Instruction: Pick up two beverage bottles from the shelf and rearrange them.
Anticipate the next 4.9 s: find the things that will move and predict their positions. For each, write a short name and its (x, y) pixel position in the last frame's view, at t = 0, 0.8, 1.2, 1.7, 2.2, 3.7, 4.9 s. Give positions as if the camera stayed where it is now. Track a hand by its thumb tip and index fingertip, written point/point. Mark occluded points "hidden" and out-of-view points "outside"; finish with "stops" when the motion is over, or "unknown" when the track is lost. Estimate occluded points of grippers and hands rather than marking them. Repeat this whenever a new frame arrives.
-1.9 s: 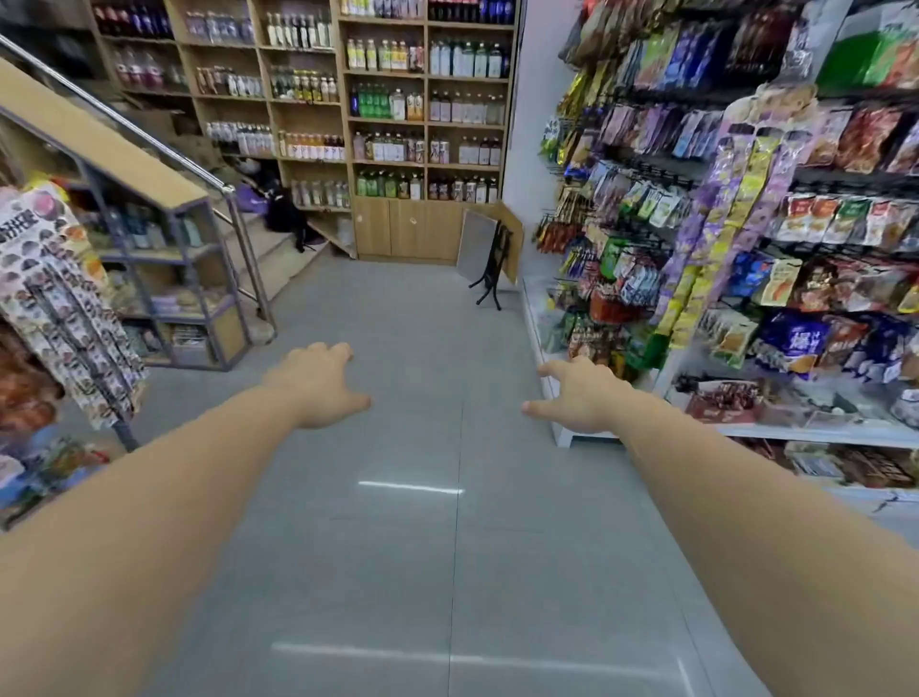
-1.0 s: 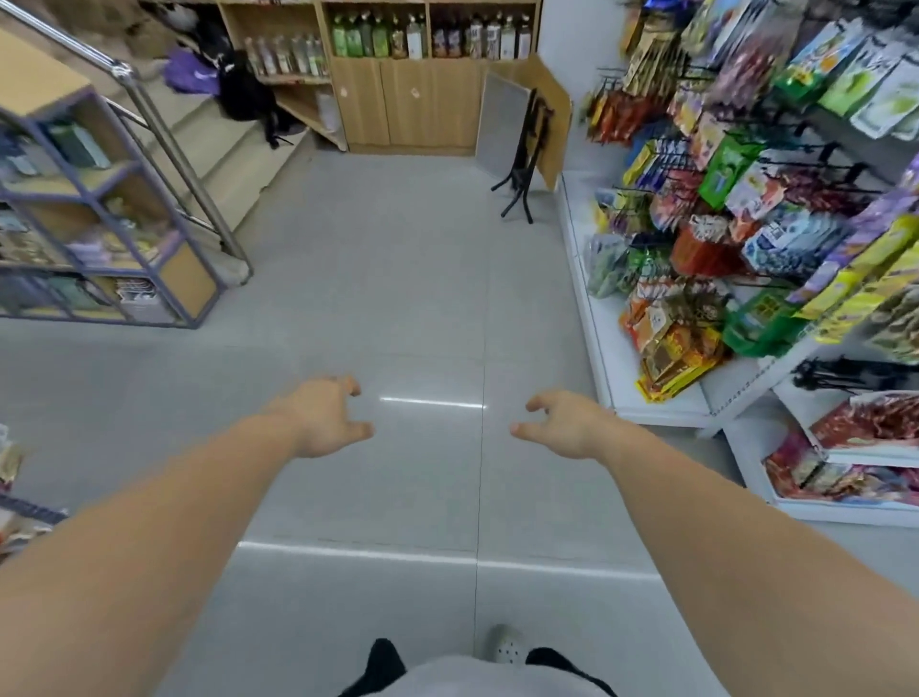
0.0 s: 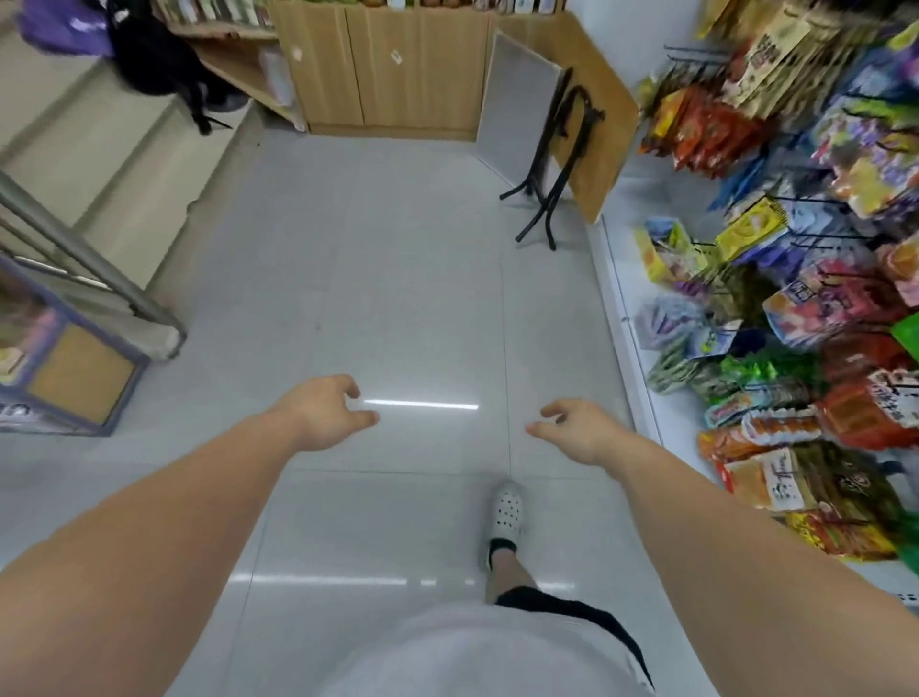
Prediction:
left hand: (379, 413)/(354, 397) (376, 156)/(362, 160) (362, 81)/(351, 88) (384, 22)/(372, 30) outside/(367, 1) outside outside
right hand: (525, 428)/(542, 419) (451, 158)/(466, 166) (421, 84)/(436, 95) (441, 26)/(452, 39) outside/(432, 0) outside outside

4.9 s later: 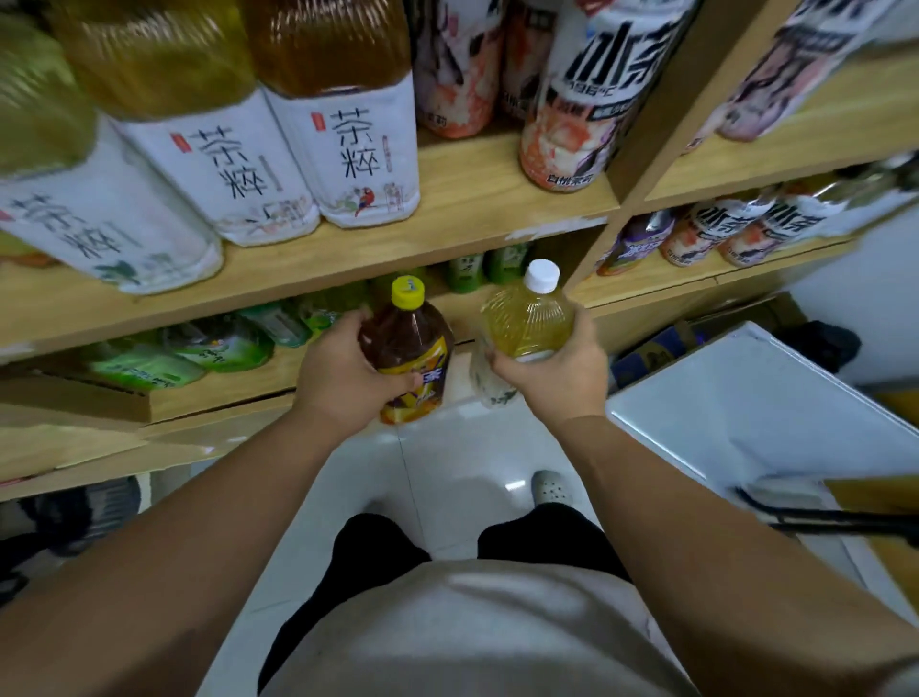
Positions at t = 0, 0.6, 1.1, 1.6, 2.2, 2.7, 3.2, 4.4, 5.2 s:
yellow-capped dark iced tea bottle: (408, 352) (638, 349) (884, 288) outside outside (889, 123) (879, 135) (702, 286) (695, 255)
white-label yellow-green tea bottle: (523, 333) (754, 347) outside outside (907, 60) (825, 61) (787, 31) (773, 11) (773, 11)
black-capped peach iced tea bottle: (718, 226) (718, 226) (718, 226) (718, 226) (718, 226) (718, 226) (718, 226) (718, 217) (753, 262)
left hand: (421, 377)/(381, 320) (669, 384)/(618, 309) outside/(878, 238) outside outside/(911, 62) outside/(871, 71) outside/(866, 80) (725, 308)/(692, 267) (715, 274)/(688, 238)
right hand: (488, 346)/(553, 301) (771, 358)/(851, 325) outside outside outside outside outside (748, 247)/(763, 218) (758, 277)/(793, 236)

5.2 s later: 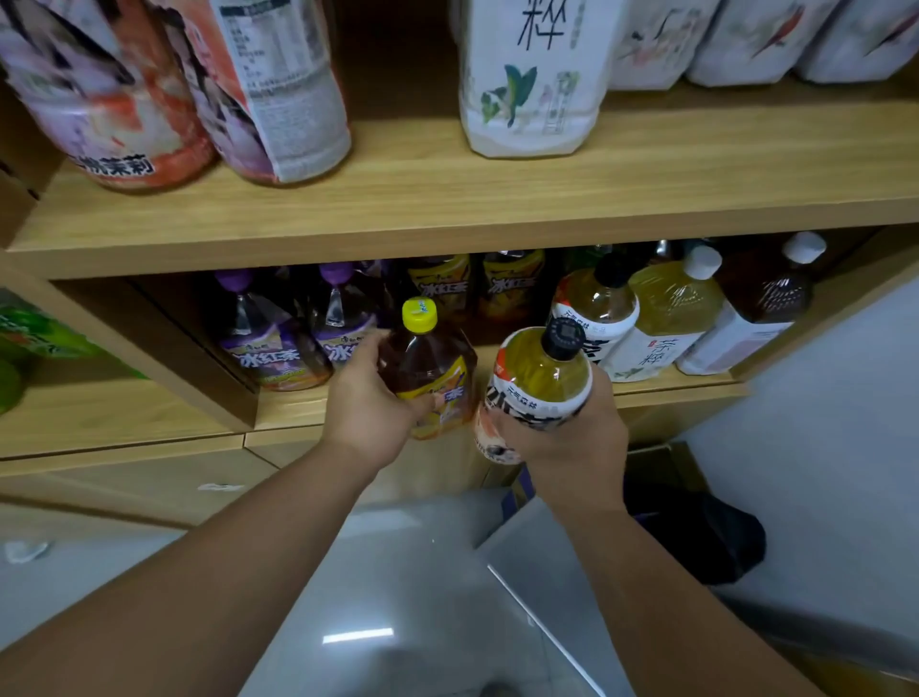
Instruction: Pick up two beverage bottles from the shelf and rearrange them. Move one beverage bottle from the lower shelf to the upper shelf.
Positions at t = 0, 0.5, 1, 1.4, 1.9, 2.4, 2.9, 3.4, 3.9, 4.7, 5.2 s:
yellow-capped dark iced tea bottle: (428, 369) (450, 327) (453, 308) (451, 330) stops
black-capped peach iced tea bottle: (533, 391) (567, 409) (569, 406) (578, 408) (526, 439) hidden hidden outside outside outside outside
left hand: (442, 401)/(405, 342) (439, 353)/(408, 283) (465, 332)/(411, 269) (461, 377)/(432, 302) (483, 540)/(452, 351) outside unknown
right hand: (489, 415)/(555, 359) (523, 433)/(586, 379) (524, 431)/(582, 372) (526, 435)/(586, 369) (470, 552)/(508, 368) unknown

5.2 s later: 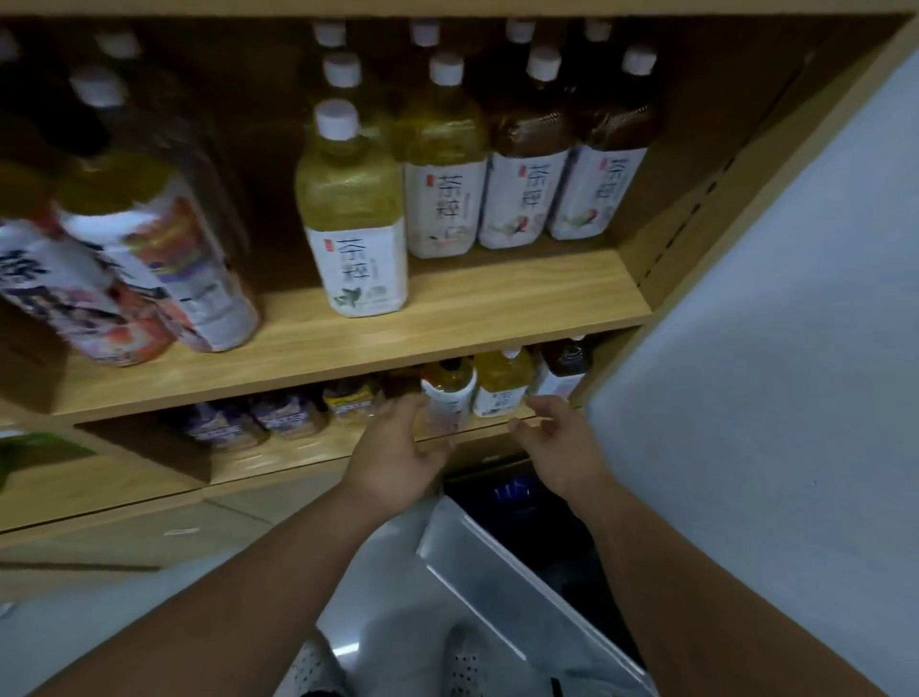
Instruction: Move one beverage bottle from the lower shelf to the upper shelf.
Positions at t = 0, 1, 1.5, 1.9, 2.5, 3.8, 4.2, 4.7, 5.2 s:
white-label yellow-green tea bottle: (501, 381) (501, 378) (529, 417) (571, 389) (602, 220) outside outside outside outside
left hand: (448, 443)/(430, 396) (461, 401)/(434, 382) (496, 453)/(452, 387) (553, 447)/(538, 351) (569, 292)/(536, 180) outside outside (526, 375)/(526, 336) (536, 366)/(532, 337)
right hand: (508, 420)/(520, 399) (480, 392)/(514, 367) (505, 430)/(545, 371) (547, 424)/(591, 346) (604, 228)/(660, 79) outside outside (638, 350)/(654, 336) (578, 386)/(587, 358)

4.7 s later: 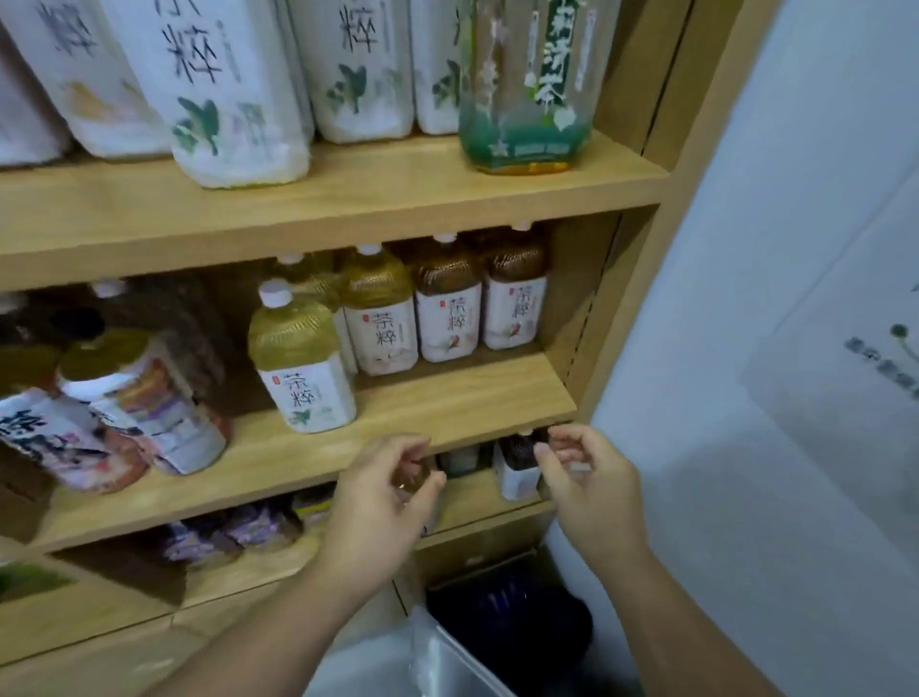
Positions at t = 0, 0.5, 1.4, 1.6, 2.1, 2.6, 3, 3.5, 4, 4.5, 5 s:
white-label brown tea bottle: (518, 464) (518, 464) (512, 479) (515, 493) (519, 506) (258, 378) outside outside outside outside outside
left hand: (438, 479)/(433, 445) (490, 463)/(487, 435) (502, 476)/(498, 441) (502, 491)/(500, 453) (499, 503)/(496, 453) (230, 327)/(168, 209) outside outside outside outside outside
right hand: (538, 448)/(544, 436) (531, 480)/(539, 451) (514, 484)/(533, 448) (518, 498)/(532, 458) (529, 511)/(539, 445) (275, 315)/(300, 167) unknown

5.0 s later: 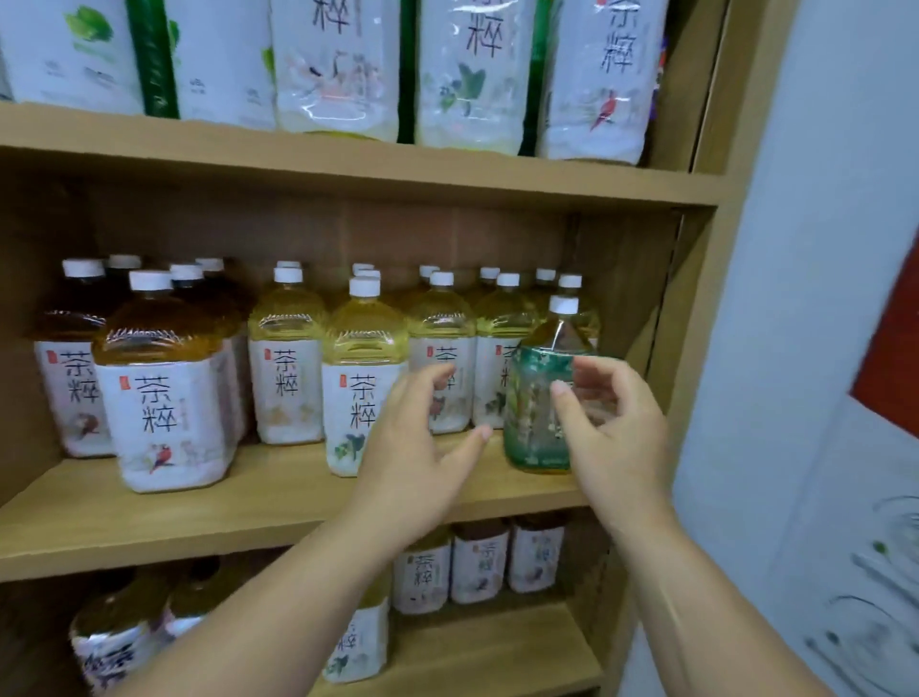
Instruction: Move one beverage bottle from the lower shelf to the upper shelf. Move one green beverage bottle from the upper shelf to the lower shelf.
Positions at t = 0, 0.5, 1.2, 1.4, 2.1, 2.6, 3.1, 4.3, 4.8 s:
green-label jasmine tea bottle: (547, 388) (558, 386) (565, 506) (528, 600) outside outside outside stops
left hand: (487, 422)/(457, 357) (565, 389)/(528, 323) (570, 526)/(558, 418) (536, 637)/(521, 512) outside outside outside outside outside
right hand: (556, 386)/(569, 361) (578, 380)/(591, 330) (594, 513)/(617, 441) (559, 617)/(579, 536) outside outside outside outside outside

